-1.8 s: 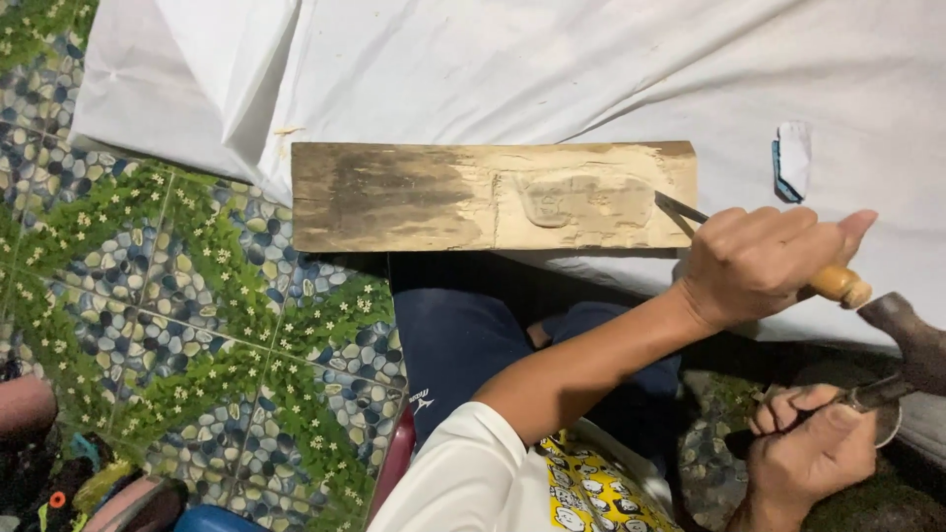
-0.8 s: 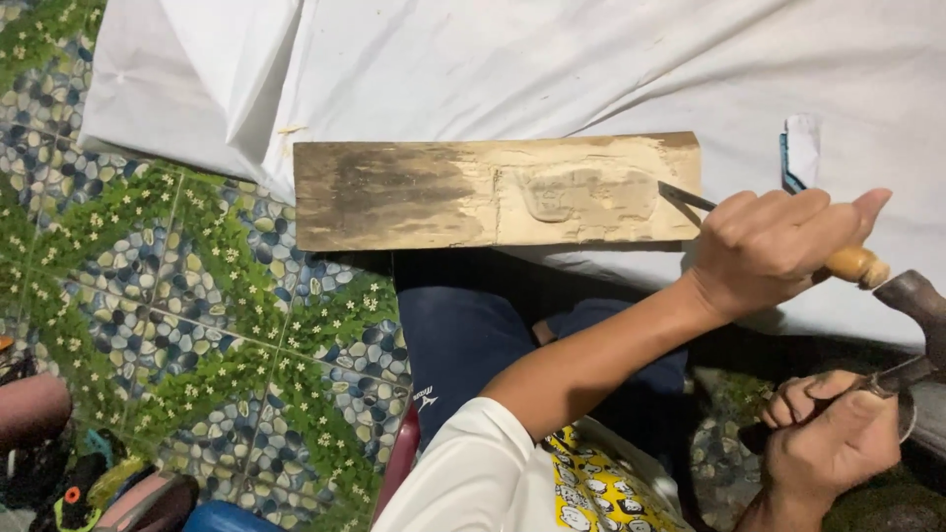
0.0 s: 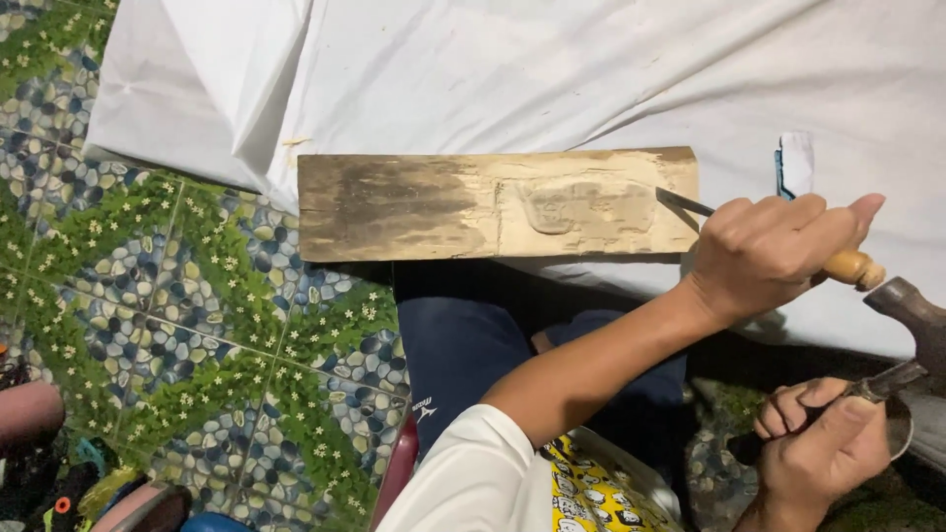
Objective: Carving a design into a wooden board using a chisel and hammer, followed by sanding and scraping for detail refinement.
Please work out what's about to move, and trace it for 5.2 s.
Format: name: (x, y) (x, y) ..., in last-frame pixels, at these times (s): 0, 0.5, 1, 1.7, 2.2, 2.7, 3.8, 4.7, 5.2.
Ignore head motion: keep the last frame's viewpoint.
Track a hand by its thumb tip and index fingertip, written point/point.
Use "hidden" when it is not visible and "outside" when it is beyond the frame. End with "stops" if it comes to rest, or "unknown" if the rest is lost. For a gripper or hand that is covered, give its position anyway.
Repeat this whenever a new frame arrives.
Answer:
wood-handled chisel: (774, 235) (770, 232) (779, 227) (779, 222) (773, 217) (778, 216) (780, 200) (772, 200) (771, 198)
claw hammer with black grip: (875, 389) (872, 371) (880, 365) (884, 363) (878, 353) (875, 362) stops
left hand: (864, 199)/(810, 239) (861, 188)/(814, 223) (854, 201)/(873, 172) (877, 178)/(859, 184) (874, 164)/(833, 202) (874, 171)/(867, 163) (879, 150)/(839, 172) (865, 154)/(853, 131) (861, 144)/(833, 157)
right hand: (865, 396)/(817, 401) (876, 375)/(818, 383) (896, 371)/(832, 377) (907, 365)/(847, 370) (899, 353)/(841, 366) (909, 351)/(847, 361) (901, 339)/(850, 353) (901, 338)/(872, 347) (902, 330)/(865, 348)

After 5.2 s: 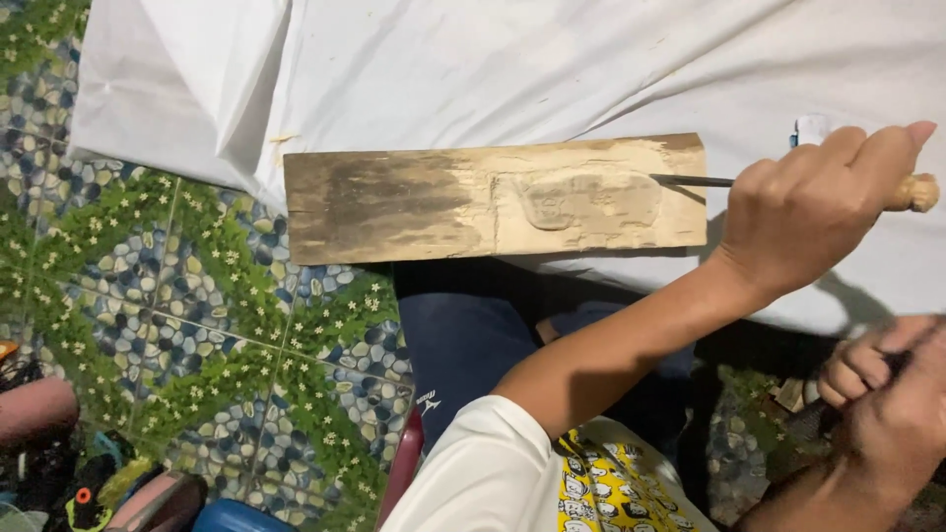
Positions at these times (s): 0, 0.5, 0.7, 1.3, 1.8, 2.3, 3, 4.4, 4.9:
wood-handled chisel: (798, 186) (795, 186) (788, 181) (789, 177) (780, 177) (774, 173) (787, 173) (782, 176) (780, 180)
claw hammer with black grip: (905, 366) (932, 323) (931, 317) (931, 320) (922, 314) (919, 311) (922, 336) (911, 323) (903, 327)
left hand: (902, 125)/(869, 140) (906, 126)/(879, 136) (906, 144)/(881, 151) (916, 109)/(857, 156) (891, 108)/(849, 149) (898, 110)/(844, 150) (897, 100)/(866, 122) (903, 134)/(897, 91) (887, 135)/(895, 100)
right hand: (941, 327)/(899, 345) outside/(886, 342) outside/(881, 338) outside/(894, 336) outside/(893, 326) outside/(888, 325) outside/(908, 322) outside/(896, 312) (939, 296)/(889, 315)

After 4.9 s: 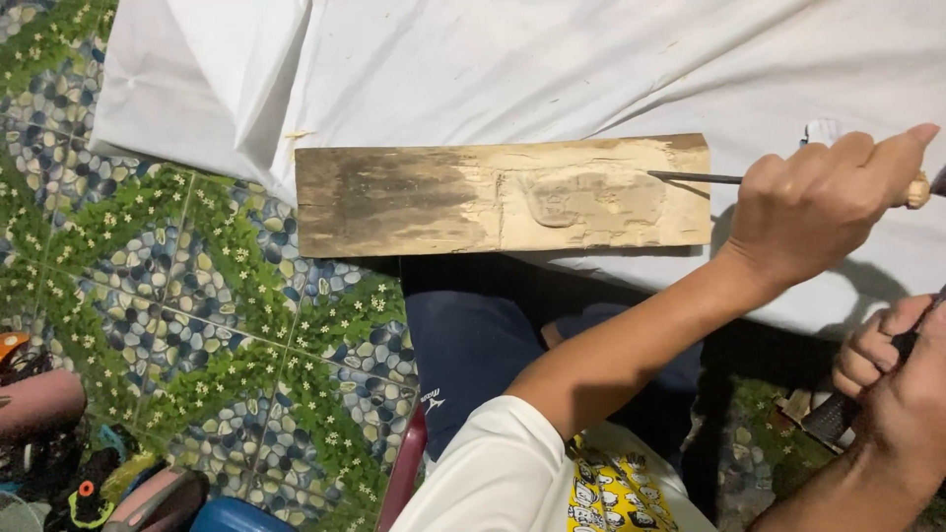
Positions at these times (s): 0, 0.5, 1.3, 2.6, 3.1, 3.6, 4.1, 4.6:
left hand: (900, 139)/(909, 103) (874, 141)/(909, 106) (874, 141)/(901, 103) (903, 132)/(855, 162) (889, 120)/(878, 112) (874, 126)/(877, 101) (862, 132)/(883, 92) (885, 119)/(870, 122)
right hand: outside/(900, 322) (945, 313)/(885, 333) (937, 315)/(886, 331) (940, 311)/(876, 329) (930, 303)/(883, 327) (932, 303)/(880, 324) (931, 300)/(888, 321) (929, 307)/(900, 323)

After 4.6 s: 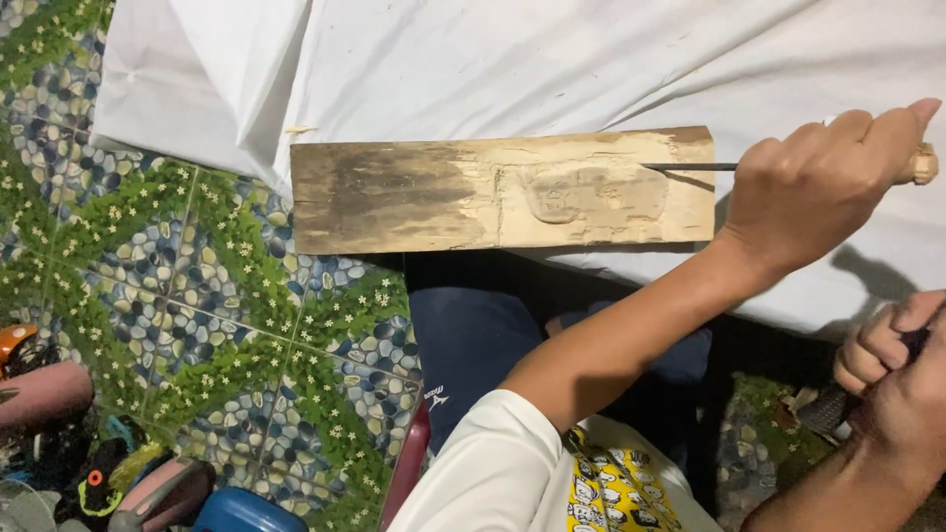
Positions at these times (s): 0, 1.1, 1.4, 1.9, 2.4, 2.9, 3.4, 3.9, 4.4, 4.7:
wood-handled chisel: (792, 166) (778, 161) (778, 154) (768, 151) (760, 147) (758, 151) (750, 146) (739, 146) (738, 140) (754, 141)
claw hammer with black grip: (918, 337) (905, 317) (904, 313) (904, 310) (925, 268) (939, 247) (926, 239) (937, 242) (928, 230) (927, 241)
left hand: (900, 108)/(883, 111) (876, 99)/(878, 83) (883, 81)/(851, 109) (876, 74)/(832, 121) (872, 67)/(825, 120) (880, 74)/(826, 130) (859, 70)/(813, 126) (854, 77)/(806, 133) (846, 62)/(805, 119) (863, 51)/(815, 110)
right hand: (943, 303)/(913, 319) (942, 287)/(892, 306) (942, 282)/(889, 306) (930, 269)/(900, 287) outside/(886, 288) outside/(885, 276) (939, 238)/(874, 276) outside/(880, 280) outside/(877, 268) outside/(878, 275)

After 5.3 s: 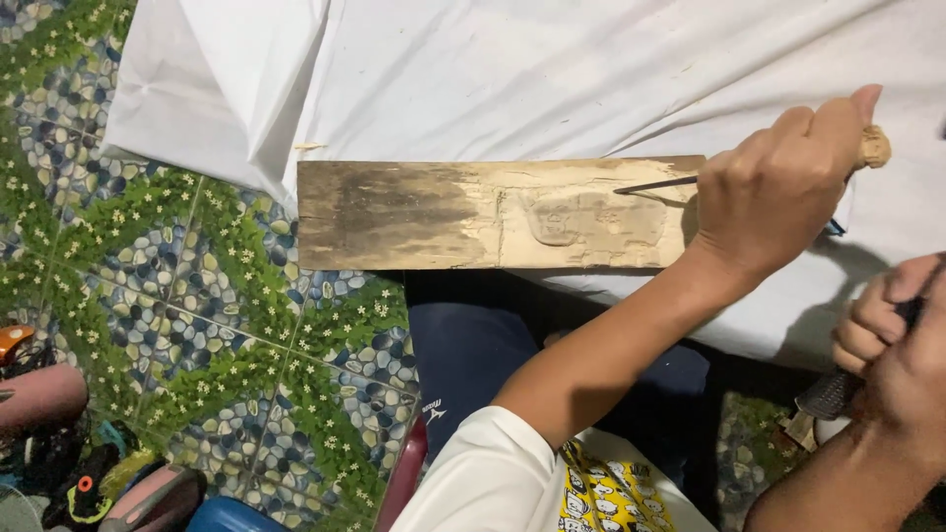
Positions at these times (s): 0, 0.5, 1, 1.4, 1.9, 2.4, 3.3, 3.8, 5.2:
wood-handled chisel: (755, 168) (749, 165) (747, 164) (736, 160) (737, 161) (720, 300) (544, 423) (620, 418) (817, 217)
claw hammer with black grip: (916, 304) (922, 292) (922, 278) (932, 245) (938, 250) (908, 210) (944, 209) stops
folded white and blue sandpaper: (838, 216) (838, 216) (838, 216) (838, 216) (838, 216) (838, 216) (823, 266) (681, 456) (639, 209)
left hand: (868, 91)/(815, 154) (854, 83)/(806, 144) (849, 84)/(805, 141) (836, 72)/(789, 140) (845, 92)/(805, 140) (797, 224)/(761, 294) (558, 353)/(539, 403) (681, 412)/(652, 390) (535, 272)/(494, 157)
right hand: (945, 267)/(904, 287) outside/(901, 286) outside/(896, 276) outside/(883, 273) outside/(888, 276) (865, 202)/(887, 193) (798, 277)/(807, 252) (627, 431)/(629, 437) (670, 189)/(658, 181)

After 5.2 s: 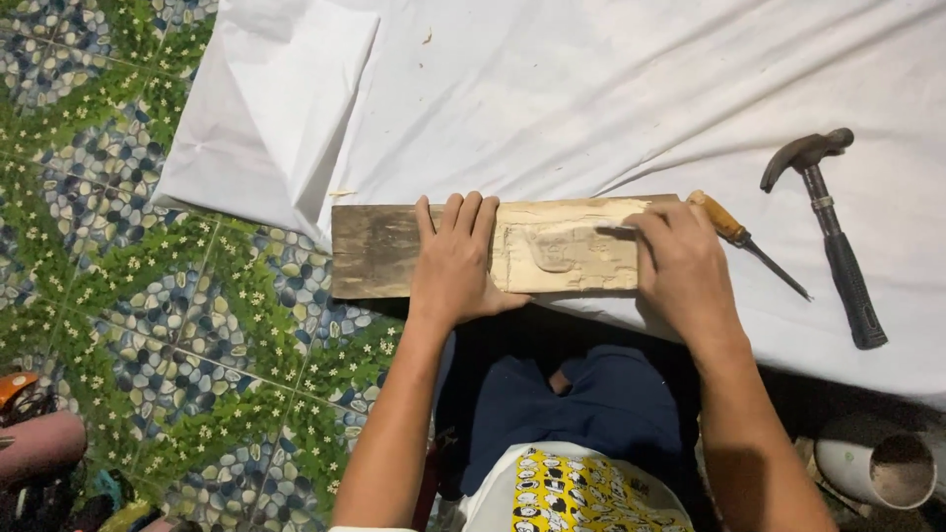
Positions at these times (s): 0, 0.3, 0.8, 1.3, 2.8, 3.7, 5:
folded white and blue sandpaper: (616, 229) (610, 229) (603, 225) (578, 218) (583, 216) (634, 219) (603, 220)
right hand: (637, 231)/(628, 224) (639, 238)/(630, 227) (614, 231)/(617, 226) (598, 219)/(598, 212) (608, 216)/(600, 210) (661, 226)/(660, 212) (627, 218)/(621, 209)

